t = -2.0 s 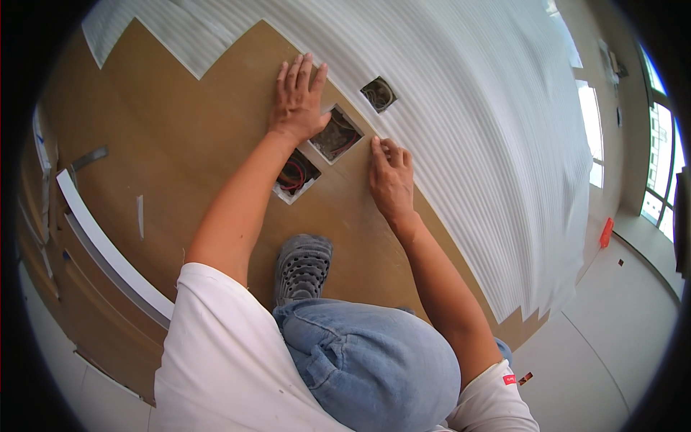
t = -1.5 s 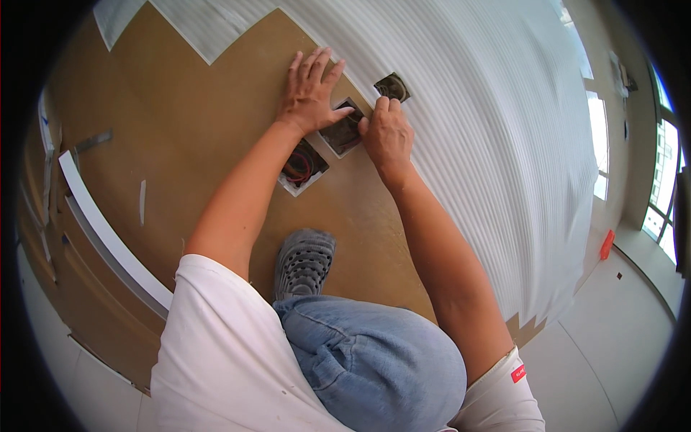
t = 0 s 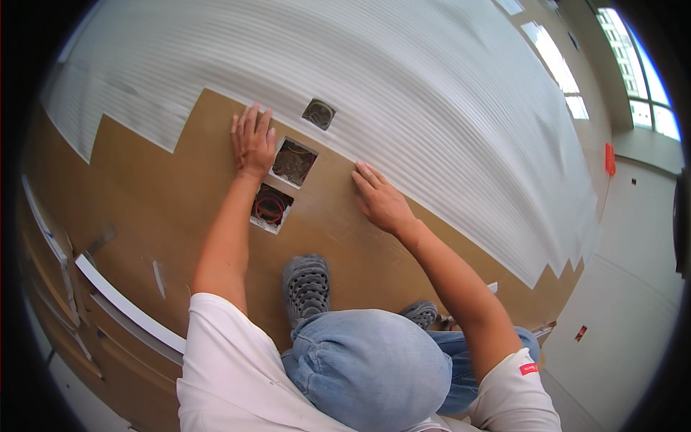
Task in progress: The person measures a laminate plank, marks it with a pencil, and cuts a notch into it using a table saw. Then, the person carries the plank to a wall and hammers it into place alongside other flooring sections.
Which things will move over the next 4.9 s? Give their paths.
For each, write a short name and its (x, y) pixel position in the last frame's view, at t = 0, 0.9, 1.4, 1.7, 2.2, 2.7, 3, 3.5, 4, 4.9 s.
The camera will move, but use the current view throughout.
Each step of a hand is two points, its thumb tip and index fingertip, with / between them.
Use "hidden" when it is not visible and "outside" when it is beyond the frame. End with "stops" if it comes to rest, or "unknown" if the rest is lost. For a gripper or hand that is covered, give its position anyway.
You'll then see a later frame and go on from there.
long wood-look laminate plank: hidden (522, 354) (522, 354) (522, 354) (522, 361) (523, 359) (529, 359) (538, 356) (563, 332) (596, 271)
claw hammer with wooden handle: hidden (439, 322) (472, 331) stops
small white ribbed block: (491, 288) (491, 288) (491, 288) (499, 297) (500, 316) stops
left hand: (272, 129)/(272, 109) (294, 139)/(297, 125) (326, 186)/(343, 161) (344, 216)/(365, 183) (399, 204)/(391, 183) (421, 189)/(410, 169) (446, 182)/(439, 163) (514, 243)/(514, 235) (522, 288)/(517, 283) (497, 236)/(483, 205)
right hand: (362, 198)/(358, 173) (437, 354)/(439, 351) (469, 330)/(471, 325) (486, 298)/(488, 293) (457, 372)/(453, 383) (461, 362)/(449, 368) (472, 356)/(459, 366) (478, 354)/(472, 358) (491, 306)/(488, 301) (603, 291)/(602, 283)

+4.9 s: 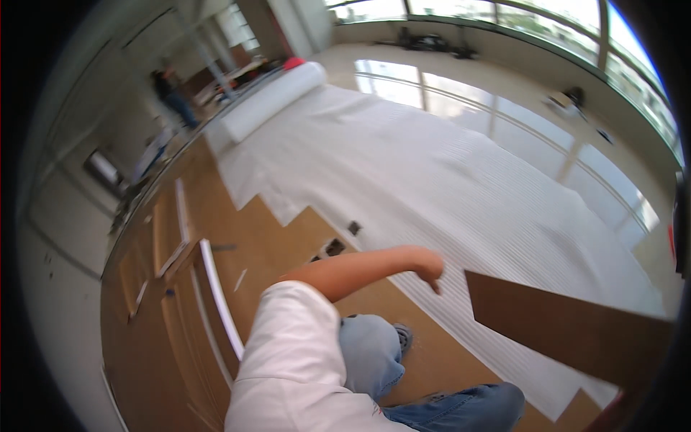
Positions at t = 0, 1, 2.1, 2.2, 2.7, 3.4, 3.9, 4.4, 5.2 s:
long wood-look laminate plank: (599, 340) (515, 385) (513, 361) (513, 361) (520, 358) (521, 360) (518, 345) (484, 323) (492, 324)
claw hammer with wooden handle: outside outside outside outside outside outside outside outside (476, 429)
left hand: (434, 297)/(432, 278) (468, 304)/(454, 288) (464, 282)/(449, 273) (464, 281)/(449, 273) (471, 278)/(457, 270) (468, 282)/(455, 274) (465, 289)/(455, 280) (458, 311)/(466, 296) (455, 305)/(462, 291)
right hand: (632, 371)/(632, 362) (501, 338)/(507, 347) (519, 390)/(514, 386) (519, 390)/(514, 386) (521, 390)/(516, 387) (520, 390)/(509, 396) (521, 389)/(511, 396) (505, 410)/(497, 419) outside

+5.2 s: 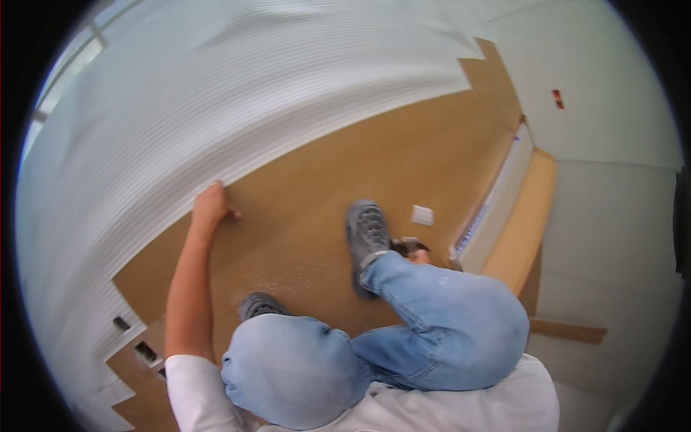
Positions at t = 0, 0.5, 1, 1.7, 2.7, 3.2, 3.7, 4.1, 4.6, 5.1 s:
long wood-look laminate plank: (297, 194) (290, 180) (287, 186) (337, 187) (330, 186) (330, 184) (305, 192) (307, 196) (263, 204) (248, 209)
claw hammer with wooden handle: (413, 252) (423, 175) (428, 103) (443, 85) (423, 95) (422, 98) (427, 124) (424, 201) (422, 205) (415, 211)
left hand: (240, 212)/(226, 192) (256, 198)/(250, 181) (245, 207)/(243, 201) (224, 229)/(217, 207) (215, 227)/(208, 201) (221, 221)/(213, 199) (238, 213)/(225, 197) (243, 195)/(224, 184) (147, 261)/(131, 245) (154, 255)/(132, 244)

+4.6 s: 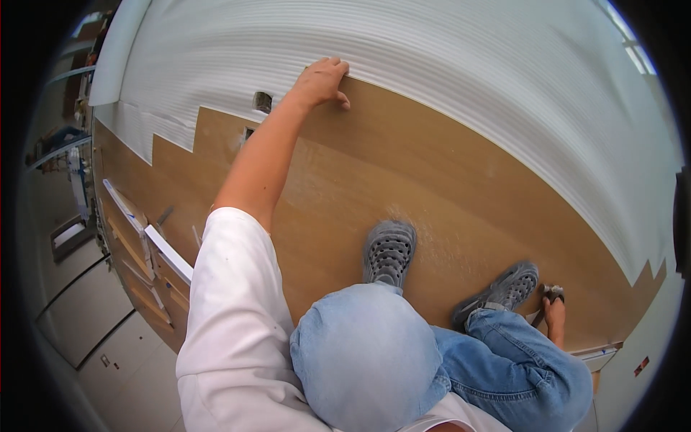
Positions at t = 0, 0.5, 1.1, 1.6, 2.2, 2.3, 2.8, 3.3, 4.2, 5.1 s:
long wood-look laminate plank: (475, 173) (464, 163) (515, 211) (488, 179) stops
claw hammer with wooden handle: (547, 305) (542, 303) (542, 303) (542, 303) (542, 303) (542, 303) (537, 308) (526, 350) (557, 337) (575, 345)
red pencil: hidden hidden hidden hidden (454, 326) (452, 326) (527, 315) (520, 346) (552, 332) hidden
left hand: (345, 100)/(343, 74) (357, 104)/(347, 75) (371, 102)/(355, 80) (370, 97)/(373, 85) (360, 88)/(360, 76) (367, 88)/(365, 78) (370, 92)/(367, 84) (375, 93)/(373, 85) (577, 186)/(574, 173) (603, 263)/(607, 259)
right hand: (549, 296)/(554, 296) (531, 225)/(536, 220) (492, 171)/(503, 153) (564, 213)/(566, 203) (465, 326)/(467, 332) (458, 324)/(458, 331) (530, 305)/(534, 305) (515, 341)/(510, 346) (556, 325)/(551, 330) (611, 268)/(610, 266)

